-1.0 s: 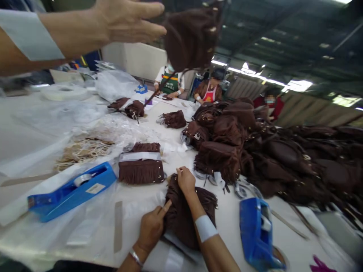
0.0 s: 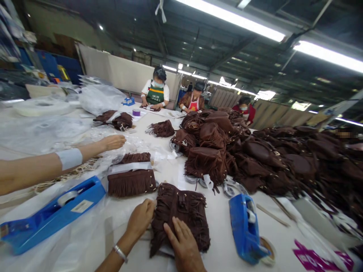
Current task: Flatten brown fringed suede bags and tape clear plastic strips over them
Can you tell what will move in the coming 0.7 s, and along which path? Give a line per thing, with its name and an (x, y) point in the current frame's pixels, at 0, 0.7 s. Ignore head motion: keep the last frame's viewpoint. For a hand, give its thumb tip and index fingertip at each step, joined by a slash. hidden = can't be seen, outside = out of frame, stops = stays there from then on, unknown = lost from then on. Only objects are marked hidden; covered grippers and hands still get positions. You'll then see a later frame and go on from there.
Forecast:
left hand: (155, 202)/(157, 208) (163, 192)/(159, 193)

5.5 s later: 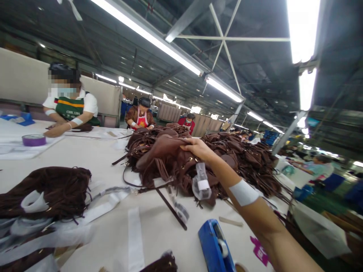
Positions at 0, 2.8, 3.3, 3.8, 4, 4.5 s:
brown fringed suede bag: (161, 265) (161, 265) (161, 265) outside outside outside
brown fringed bag with wrapped strap: (167, 159) (110, 180) stops

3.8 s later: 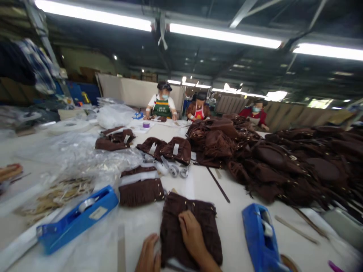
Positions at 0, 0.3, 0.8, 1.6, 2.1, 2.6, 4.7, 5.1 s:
right hand: (183, 219)/(178, 221) (181, 220)/(177, 221) (181, 220)/(177, 220) (180, 221)/(180, 207) (188, 226)/(182, 208) (188, 223)/(181, 209) unknown

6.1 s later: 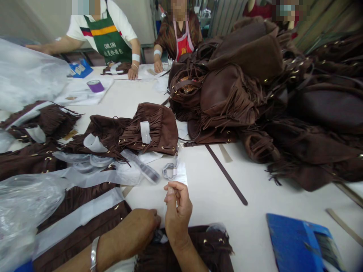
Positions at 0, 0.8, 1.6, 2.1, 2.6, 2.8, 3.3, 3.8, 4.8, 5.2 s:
brown fringed suede bag: (196, 253) (197, 233) (198, 236) (195, 242) (181, 249) (179, 253) (179, 258) (180, 257) (179, 262) (182, 264)
coiled plastic-wrapped strap: (161, 236) (158, 201) (158, 201) (160, 198) (156, 209) (157, 216) (158, 229) (157, 230) hidden hidden
left hand: (151, 224)/(154, 227) (145, 214)/(150, 213) (144, 218)/(151, 213) (144, 219)/(152, 215) (145, 224)/(145, 208) (153, 252)/(156, 230) (151, 252)/(154, 248) (152, 253)/(156, 245) (151, 252)/(159, 230) (153, 247)/(157, 228)
right hand: (171, 190)/(169, 185) (146, 206)/(149, 201) (148, 203)/(154, 186) (151, 201)/(156, 186) (154, 198)/(152, 200) (158, 205)/(158, 207) (166, 238)/(161, 227) (159, 236)/(166, 244) (160, 258)/(163, 238) (160, 252)/(166, 234)

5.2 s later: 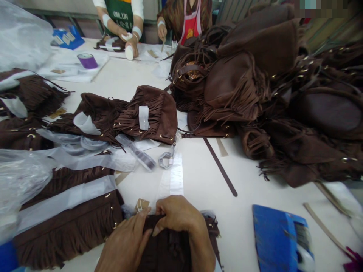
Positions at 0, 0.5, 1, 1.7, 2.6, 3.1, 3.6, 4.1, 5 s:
brown fringed suede bag: (173, 246) (175, 263) outside outside outside outside outside outside outside
left hand: (146, 230)/(150, 212) (173, 260)/(171, 245) outside/(167, 256) (157, 269)/(170, 257) (169, 270)/(178, 252) outside/(177, 255) (175, 265)/(175, 252) (169, 267)/(173, 259) outside/(182, 250)
right hand: (153, 234)/(159, 218) (156, 211)/(161, 204) (175, 271)/(173, 259) (170, 268)/(168, 250) (217, 262)/(203, 241) outside (196, 261)/(188, 249) (195, 256)/(189, 245) (194, 252)/(192, 240)

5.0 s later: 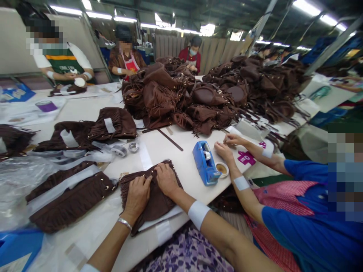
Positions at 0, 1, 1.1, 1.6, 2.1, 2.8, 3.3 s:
brown fringed suede bag: (152, 195) (152, 179) (152, 179) (150, 174) (153, 181) (155, 175) (161, 160)
clear plastic strip: (145, 156) (145, 156) (145, 156) (145, 156) (143, 150) (140, 149) (151, 132)
left hand: (148, 185)/(151, 178) (149, 171)/(152, 166) (148, 171)/(151, 166) (148, 168)/(150, 164) (146, 171)/(152, 165) (148, 177)/(154, 168) (168, 157)/(172, 147)
right hand: (157, 174)/(155, 170) (157, 162)/(154, 159) (156, 162)/(154, 160) (155, 159)/(153, 157) (156, 154)/(155, 155) (144, 151)/(144, 141) (187, 146)/(185, 147)

